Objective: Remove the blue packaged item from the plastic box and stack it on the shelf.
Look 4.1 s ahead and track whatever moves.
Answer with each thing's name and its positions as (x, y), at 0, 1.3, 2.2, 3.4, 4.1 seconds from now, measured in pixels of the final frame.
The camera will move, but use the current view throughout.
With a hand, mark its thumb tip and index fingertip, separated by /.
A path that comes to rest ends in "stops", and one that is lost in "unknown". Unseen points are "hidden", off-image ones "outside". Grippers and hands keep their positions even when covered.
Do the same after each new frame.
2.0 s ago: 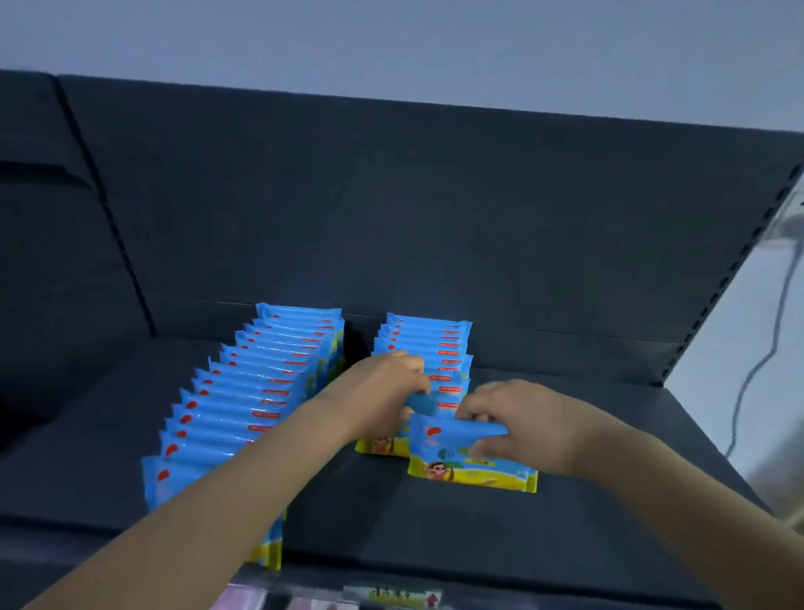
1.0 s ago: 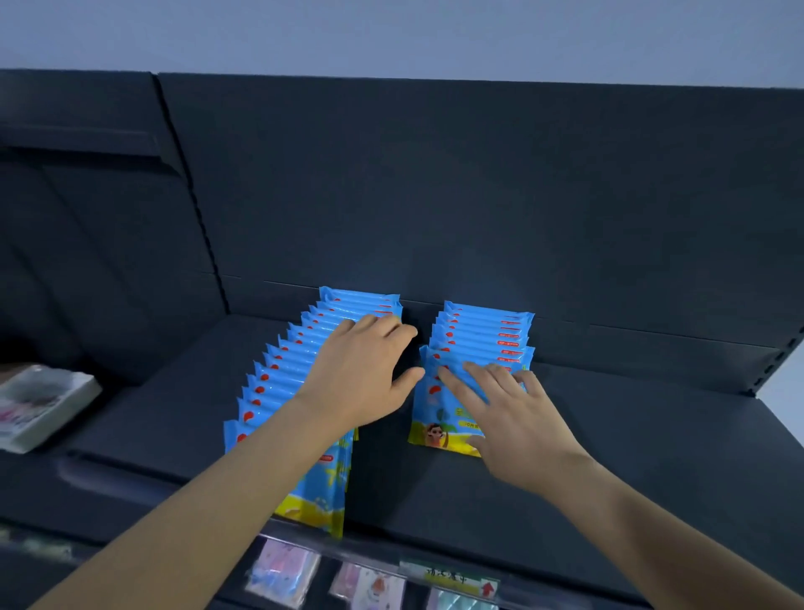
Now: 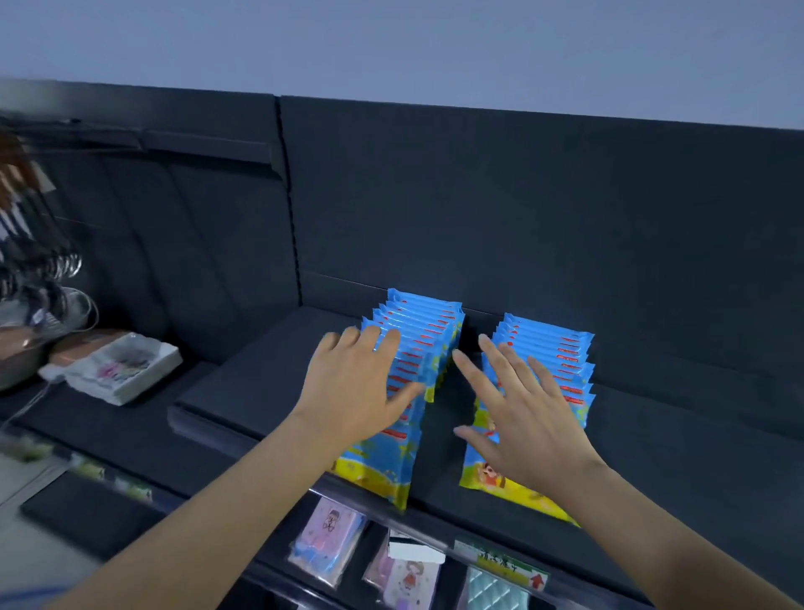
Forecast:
left hand: (421, 380)/(383, 346) outside outside outside outside
right hand: (458, 425)/(465, 359) outside outside outside outside

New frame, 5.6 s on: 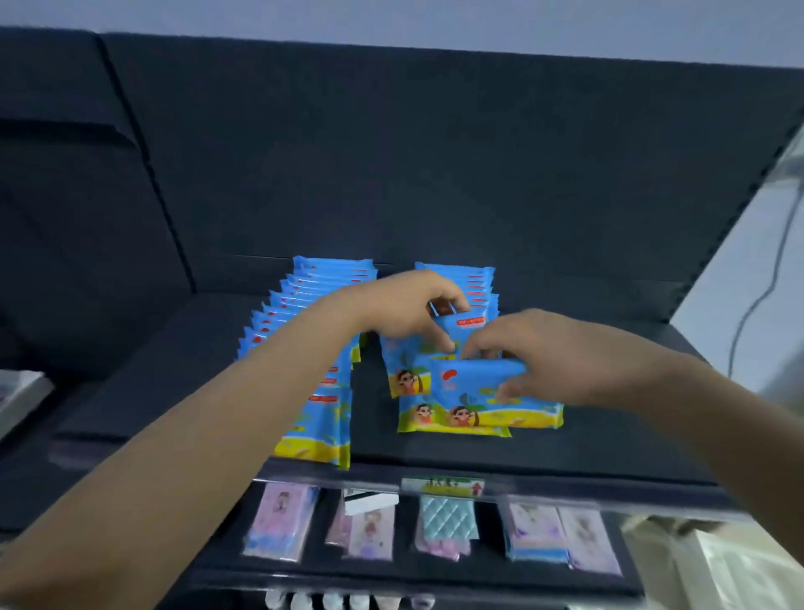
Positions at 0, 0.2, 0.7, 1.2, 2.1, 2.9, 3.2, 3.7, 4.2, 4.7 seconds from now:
blue and yellow wipes pack: (433, 352) (468, 373) (452, 400) (472, 361) hidden hidden hidden hidden hidden hidden
blue and yellow wipes pack: (495, 395) (529, 413) (542, 430) (505, 408) (460, 368) hidden hidden hidden hidden hidden
left hand: (453, 352)/(469, 323) (466, 387)/(477, 368) (453, 429)/(452, 369) (460, 369)/(457, 310) (306, 363)/(249, 294) outside outside outside outside outside
right hand: (488, 395)/(452, 362) (519, 411)/(485, 379) (529, 427)/(496, 399) (503, 401)/(474, 371) (381, 371)/(381, 302) outside outside outside outside outside

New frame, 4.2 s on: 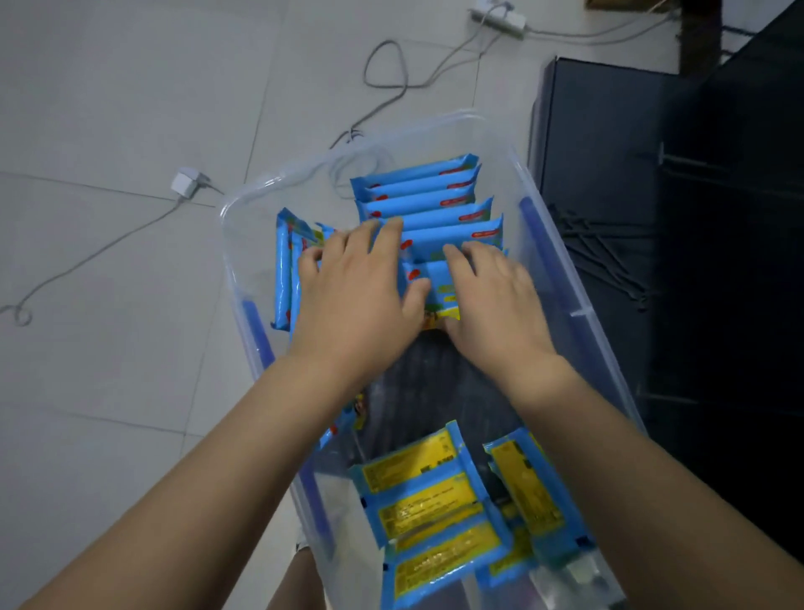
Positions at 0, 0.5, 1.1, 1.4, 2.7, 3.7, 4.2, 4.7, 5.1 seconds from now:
blue and yellow wipes pack: (442, 289) (446, 324) (457, 356) (462, 375) hidden hidden hidden hidden hidden
blue and yellow wipes pack: (450, 240) (450, 240) (449, 257) (453, 246) hidden hidden hidden hidden hidden
left hand: (427, 271)/(398, 209) (412, 285)/(401, 248) (437, 271)/(450, 246) (439, 258)/(440, 221) unknown
right hand: (456, 322)/(456, 260) (484, 355)/(461, 321) (468, 408)/(460, 371) (496, 415)/(460, 423) unknown

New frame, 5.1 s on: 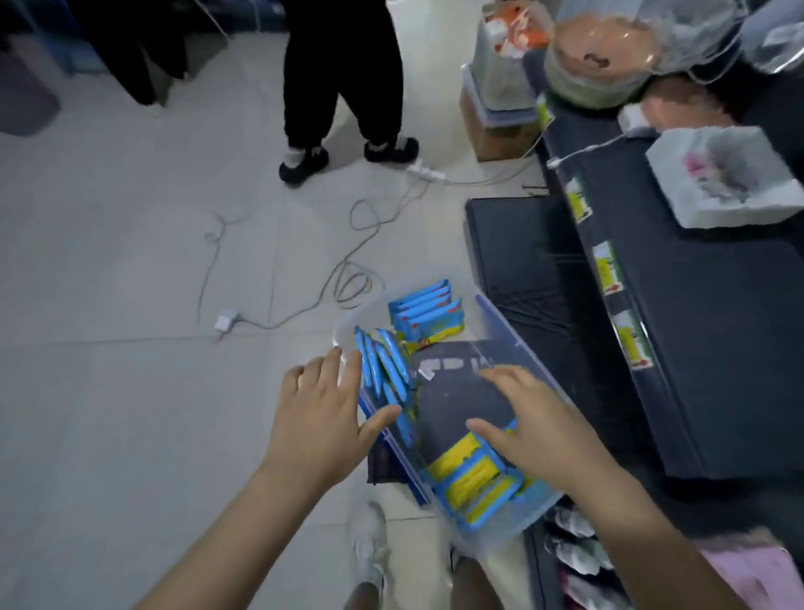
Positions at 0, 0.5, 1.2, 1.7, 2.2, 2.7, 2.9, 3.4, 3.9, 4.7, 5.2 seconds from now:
blue and yellow wipes pack: (435, 325) (426, 327) (454, 362) (522, 376) (511, 420) (596, 433) outside hidden hidden hidden hidden
blue and yellow wipes pack: (426, 308) (426, 308) (435, 323) (460, 353) (458, 357) (509, 367) (670, 455) hidden hidden hidden hidden
left hand: (392, 403)/(346, 369) (416, 378)/(383, 363) (418, 336)/(424, 323) (462, 365)/(458, 333) (450, 380)/(456, 334) (524, 375)/(504, 360) (735, 478)/(670, 430) unknown
right hand: (466, 417)/(476, 365) (444, 333)/(430, 316) (477, 370)/(458, 350) (546, 386)/(516, 356) (538, 431)/(512, 407) (627, 450)/(589, 409) outside/(791, 541) unknown

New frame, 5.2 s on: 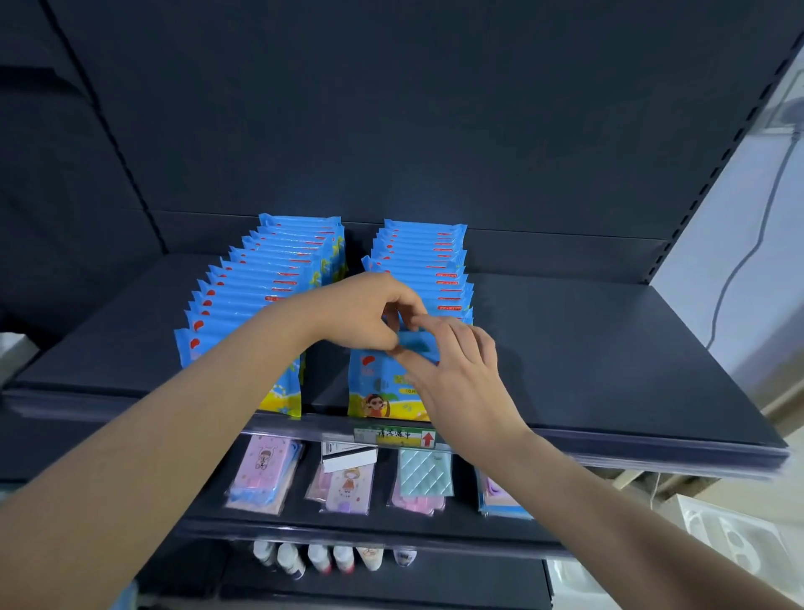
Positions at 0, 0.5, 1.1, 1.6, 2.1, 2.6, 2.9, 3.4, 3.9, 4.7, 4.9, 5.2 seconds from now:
left hand: (395, 340)/(428, 330) (320, 289)/(314, 262) outside outside outside outside outside outside (98, 590)/(92, 583) outside outside outside
right hand: (427, 393)/(397, 351) (342, 348)/(356, 300) outside outside outside outside outside outside outside outside outside outside

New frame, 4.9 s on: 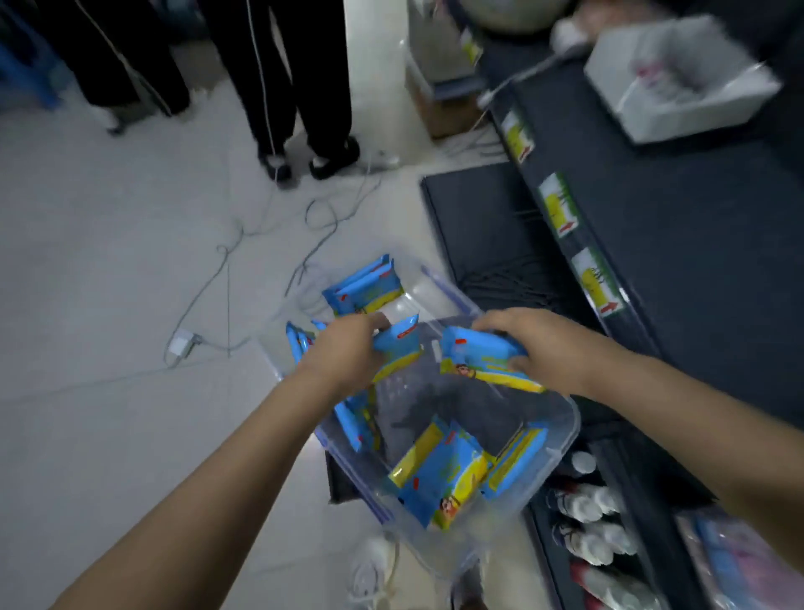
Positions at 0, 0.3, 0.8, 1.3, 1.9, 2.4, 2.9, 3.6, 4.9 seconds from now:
blue and yellow wipes pack: (490, 360) outside hidden hidden hidden hidden hidden hidden hidden
blue and yellow wipes pack: (387, 351) (582, 100) hidden hidden hidden hidden hidden hidden hidden
left hand: (384, 352)/(389, 329) (531, 118)/(561, 27) unknown
right hand: (512, 361)/(467, 334) outside/(729, 202) unknown

